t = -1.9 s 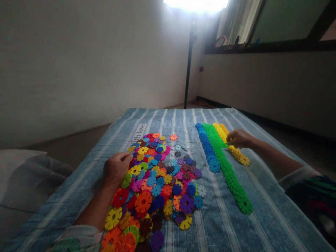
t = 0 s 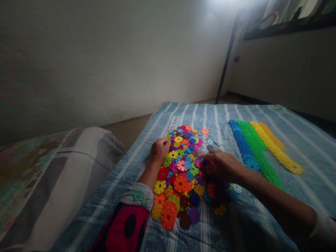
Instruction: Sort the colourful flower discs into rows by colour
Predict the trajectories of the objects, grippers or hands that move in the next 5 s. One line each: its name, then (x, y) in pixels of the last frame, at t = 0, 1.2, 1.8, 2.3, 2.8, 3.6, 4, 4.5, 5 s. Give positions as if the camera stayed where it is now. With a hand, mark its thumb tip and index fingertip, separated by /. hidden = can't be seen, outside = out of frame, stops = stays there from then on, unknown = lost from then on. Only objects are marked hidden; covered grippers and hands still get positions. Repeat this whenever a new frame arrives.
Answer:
orange flower disc: (182, 166) (182, 165) (188, 167) (190, 168) stops
right hand: (209, 167)/(206, 165) (185, 166)/(188, 164) (196, 172)/(198, 170) (206, 172)/(206, 168) (210, 161)/(211, 165) (206, 168)/(208, 164) (205, 169)/(207, 166) (218, 159)/(220, 162) (210, 155)/(213, 156)

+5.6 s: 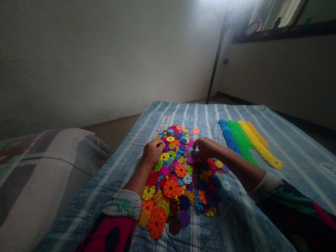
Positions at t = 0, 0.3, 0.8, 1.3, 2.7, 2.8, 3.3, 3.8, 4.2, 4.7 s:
small blue flower disc: (194, 153) (194, 152) (195, 152) (194, 155) (191, 154) (191, 153) (211, 148) (216, 142) stops
right hand: (197, 156)/(193, 151) (197, 156)/(192, 152) (197, 155)/(192, 150) (201, 157)/(195, 154) (197, 159)/(195, 157) (196, 157)/(195, 154) (213, 152)/(212, 148) (219, 145)/(218, 142) (221, 144)/(212, 135) (220, 144)/(213, 144)

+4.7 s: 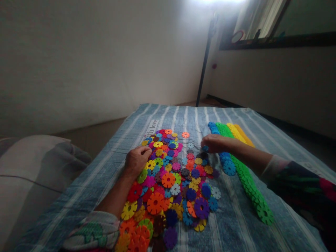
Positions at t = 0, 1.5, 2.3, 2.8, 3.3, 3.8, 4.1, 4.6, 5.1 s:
small blue flower disc: (205, 148) (205, 121) hidden hidden (206, 127) stops
lime green flower disc: hidden hidden hidden hidden hidden hidden hidden (201, 213) (194, 228)
magenta flower disc: hidden hidden hidden hidden hidden hidden hidden (204, 220) (197, 251)
left hand: (150, 151)/(152, 152) (151, 150)/(152, 152) (151, 150)/(152, 152) (151, 151)/(152, 152) (151, 150)/(152, 152) (151, 150)/(152, 151) (151, 150)/(152, 151) (154, 152)/(155, 153) (156, 155)/(158, 157)
right hand: (210, 149)/(204, 150) (207, 124)/(203, 121) (203, 130)/(205, 129) (203, 129)/(205, 128) (201, 124)/(201, 121) (206, 180)/(204, 178) (205, 219)/(195, 211) (214, 249)/(204, 242) outside

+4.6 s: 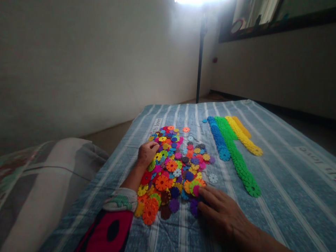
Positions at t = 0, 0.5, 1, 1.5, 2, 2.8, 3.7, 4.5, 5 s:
lime green flower disc: (195, 187) (189, 196) stops
magenta flower disc: (197, 190) (191, 211) (188, 214) stops
left hand: (158, 145)/(159, 146) (160, 147)/(161, 149) (158, 150)/(159, 151) (158, 148)/(159, 151) (158, 148)/(158, 150) (158, 147)/(158, 149) (148, 150)/(147, 151) (151, 151)/(149, 151) (150, 152)/(150, 152)
right hand: (205, 211)/(198, 208) (194, 233)/(196, 231) (195, 242)/(193, 234) (190, 244)/(194, 232) (187, 238)/(192, 226) (180, 233)/(187, 224) (257, 136)/(254, 134) (254, 135)/(246, 138) (249, 139)/(245, 136)

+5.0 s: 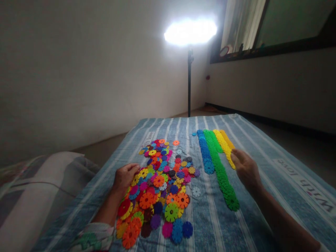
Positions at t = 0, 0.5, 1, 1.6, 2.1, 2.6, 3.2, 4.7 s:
left hand: (140, 167)/(140, 167) (139, 167)/(140, 167) (140, 167)/(141, 169) (141, 169)/(142, 170) (152, 174)/(153, 174) (161, 187)/(164, 184) (157, 189)/(162, 187) (152, 214)/(155, 208)
right hand: (230, 155)/(228, 151) (167, 229)/(162, 222) (181, 195)/(180, 190) (181, 230)/(175, 220) (181, 233)/(172, 222) (176, 231)/(170, 218) (180, 228)/(171, 219) (180, 225)/(172, 222)

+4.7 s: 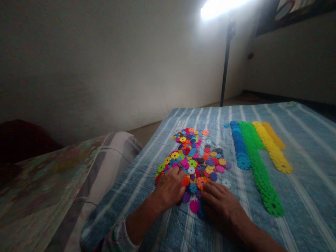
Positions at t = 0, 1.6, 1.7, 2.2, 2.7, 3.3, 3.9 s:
orange flower disc: (203, 183) hidden (207, 185) (210, 186) (209, 187) (202, 175) (210, 138)
right hand: (206, 202)/(199, 197) (213, 193)/(209, 193) (213, 193)/(208, 190) (214, 193)/(212, 197) (211, 194)/(213, 199) (211, 194)/(213, 200) (210, 190)/(209, 196)

